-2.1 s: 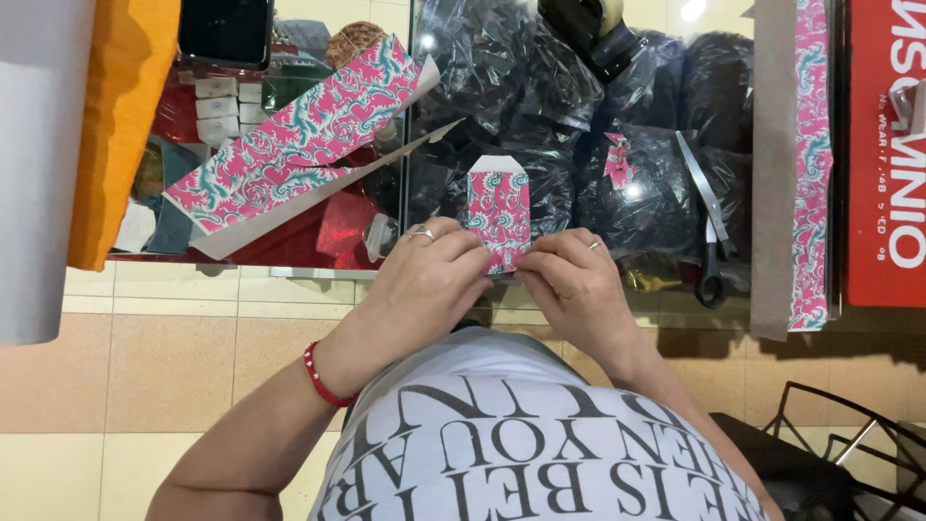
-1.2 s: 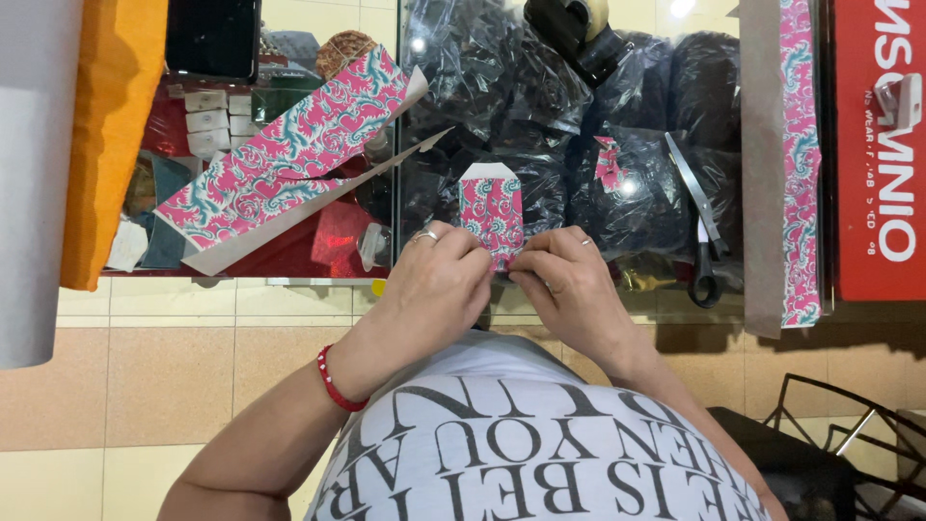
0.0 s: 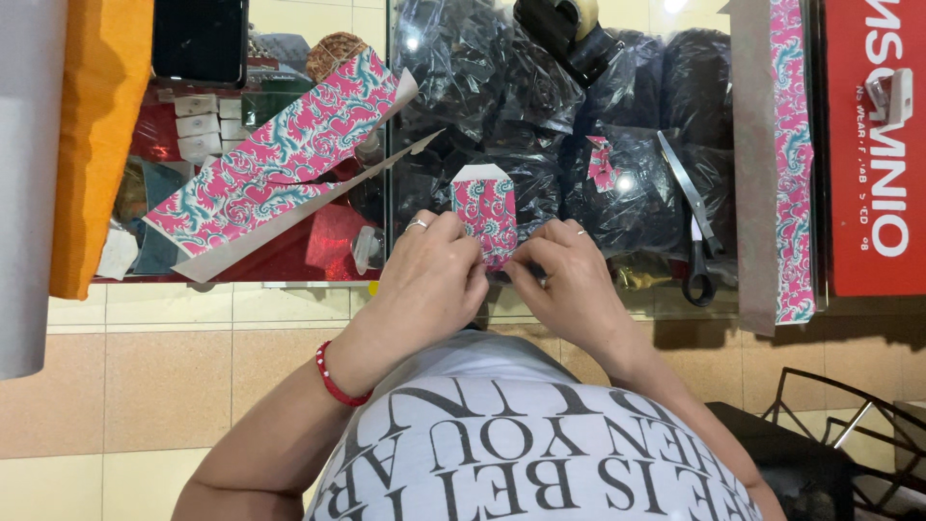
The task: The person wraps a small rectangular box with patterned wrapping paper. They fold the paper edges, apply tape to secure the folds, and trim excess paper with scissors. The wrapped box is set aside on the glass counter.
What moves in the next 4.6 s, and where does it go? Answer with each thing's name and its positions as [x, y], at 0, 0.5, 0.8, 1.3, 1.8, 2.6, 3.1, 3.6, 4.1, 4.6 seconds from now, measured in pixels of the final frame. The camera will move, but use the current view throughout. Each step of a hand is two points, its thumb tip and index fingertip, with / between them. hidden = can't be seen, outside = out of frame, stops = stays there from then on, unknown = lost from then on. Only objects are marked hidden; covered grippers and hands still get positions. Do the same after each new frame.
left hand: [480, 268]/[470, 266] [474, 266]/[466, 267] [475, 267]/[466, 267] [467, 267]/[465, 268] [470, 265]/[464, 270] [476, 264]/[461, 255] [475, 260]/[460, 254] [461, 255]/[449, 254] [482, 306]/[496, 287] [485, 313]/[500, 287]

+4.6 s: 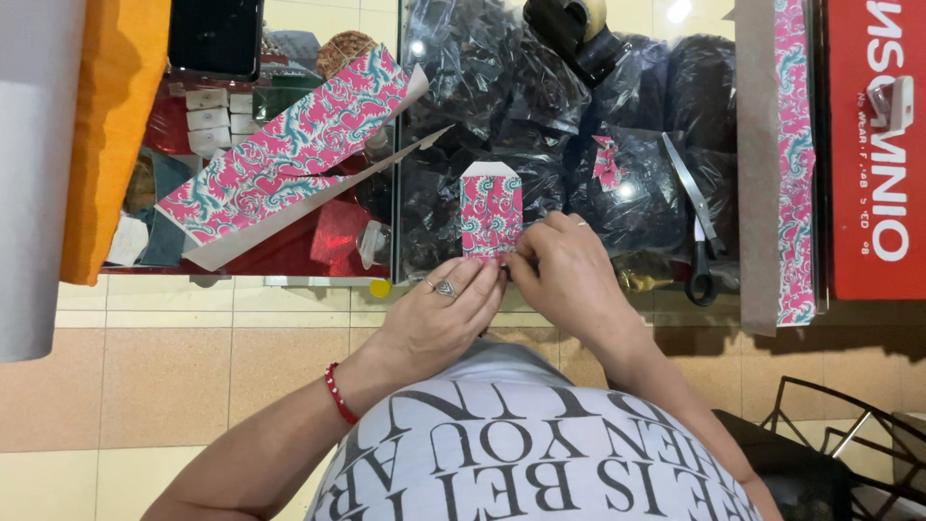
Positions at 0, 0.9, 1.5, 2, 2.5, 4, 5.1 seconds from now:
small pink patterned paper envelope: [491, 214] [492, 215] [494, 215] [494, 216] [492, 215] [523, 223] [523, 223]
black tape dispenser: [574, 35] [574, 35] [574, 35] [574, 35] [574, 35] [487, 91] [471, 84]
left hand: [491, 310]/[507, 285] [487, 309]/[511, 287] [483, 317]/[503, 291] [466, 326]/[474, 292] [489, 318]/[507, 285] [508, 278]/[501, 215] [502, 154]/[507, 84]
right hand: [511, 261]/[529, 267] [512, 276]/[508, 273] [517, 278]/[511, 275] [515, 276]/[510, 273] [524, 279]/[524, 275] [515, 130]/[556, 80] [509, 133]/[514, 120]

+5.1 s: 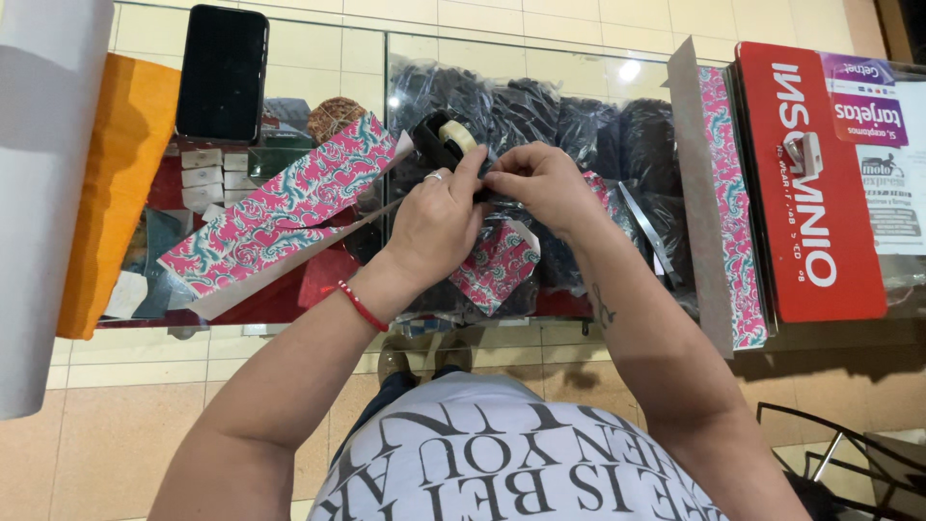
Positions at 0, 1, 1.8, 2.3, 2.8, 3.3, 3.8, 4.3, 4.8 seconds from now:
small pink patterned paper envelope: [496, 266] [496, 266] [496, 266] [495, 258] [488, 247] stops
left hand: [478, 206]/[480, 148] [488, 202]/[500, 182] [483, 279]/[499, 267] [490, 336]/[485, 294] [497, 345]/[481, 296] stops
right hand: [484, 188]/[487, 177] [505, 198]/[507, 197] [525, 308]/[522, 302] [523, 298]/[520, 293] [483, 287]/[486, 261] [485, 284]/[482, 273] [483, 282]/[484, 271] [477, 278]/[481, 270] [488, 285]/[505, 286]

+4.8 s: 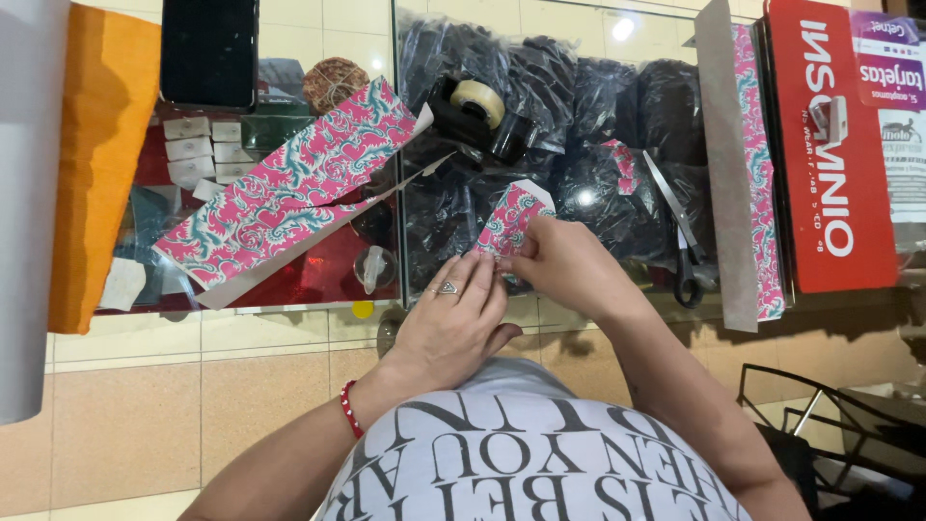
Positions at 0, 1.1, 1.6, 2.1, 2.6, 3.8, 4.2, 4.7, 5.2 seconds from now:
small pink patterned paper envelope: [511, 226] [535, 252] stops
left hand: [520, 325]/[501, 276] [538, 331]/[526, 271] [535, 328]/[524, 269] [528, 205]/[522, 156] [523, 209]/[519, 167] [531, 288]/[539, 222] [537, 292]/[536, 221] [546, 259]/[519, 186] [511, 197]/[515, 134]
right hand: [511, 265]/[529, 266] [573, 251]/[571, 238] [590, 246]/[574, 237] [582, 151]/[577, 140] [567, 131]/[552, 115] [550, 260]/[550, 231] [546, 251]/[542, 229] [571, 159]/[573, 142] [521, 136]/[519, 126]

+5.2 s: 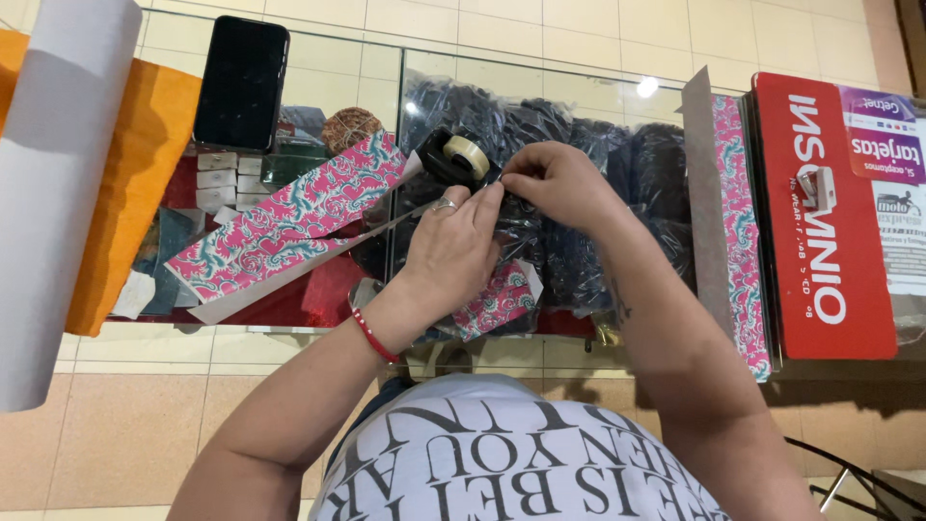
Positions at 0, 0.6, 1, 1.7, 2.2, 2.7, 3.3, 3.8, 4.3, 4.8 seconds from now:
left hand: [495, 240]/[498, 183] [500, 231]/[498, 164] [501, 225]/[516, 182] [506, 226]/[516, 182] [498, 246]/[505, 207] [513, 340]/[513, 296] stops
right hand: [504, 185]/[504, 176] [519, 183]/[518, 186] [518, 198]/[525, 199] [523, 199]/[526, 196] [564, 248]/[563, 237] [548, 281]/[540, 273] [516, 288]/[509, 274] [513, 286]/[506, 278] [512, 289]/[514, 274] [515, 292]/[541, 283]

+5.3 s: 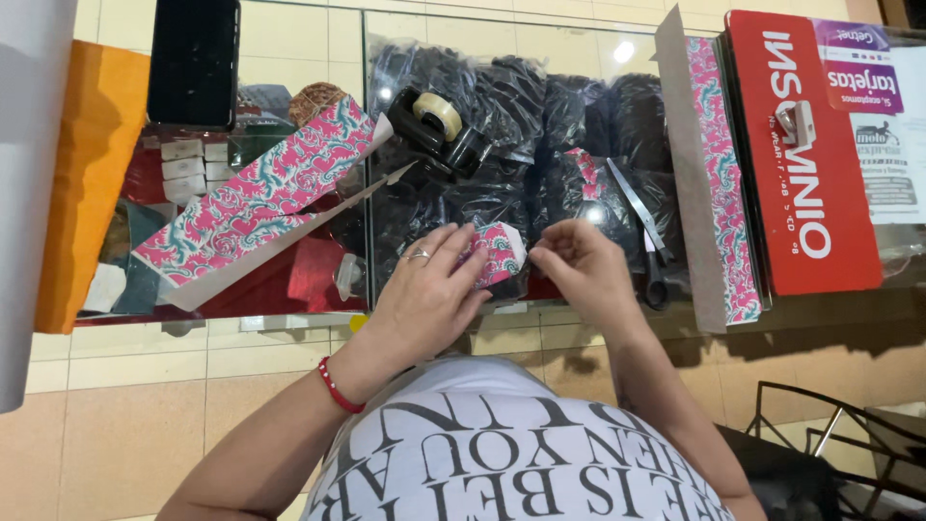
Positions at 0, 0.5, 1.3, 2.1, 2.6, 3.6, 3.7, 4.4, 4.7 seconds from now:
small pink patterned paper envelope: [492, 256] [491, 253] [513, 259] [511, 259] [512, 259] [510, 267] [510, 267] [514, 273] [517, 281]
left hand: [488, 291]/[488, 248] [491, 287]/[478, 235] [526, 236]/[528, 226] [519, 226]/[535, 219] [514, 237]/[531, 216] [517, 244]/[531, 232] [519, 246]/[531, 237] [524, 253]/[538, 250] [530, 258]/[544, 248]
right hand: [535, 254]/[543, 237] [510, 268]/[538, 231] [544, 246]/[564, 205] [540, 237]/[544, 225] [545, 237]/[548, 218] [534, 243]/[541, 227] [532, 242]/[536, 230] [533, 246]/[540, 215] [538, 245]/[540, 226]

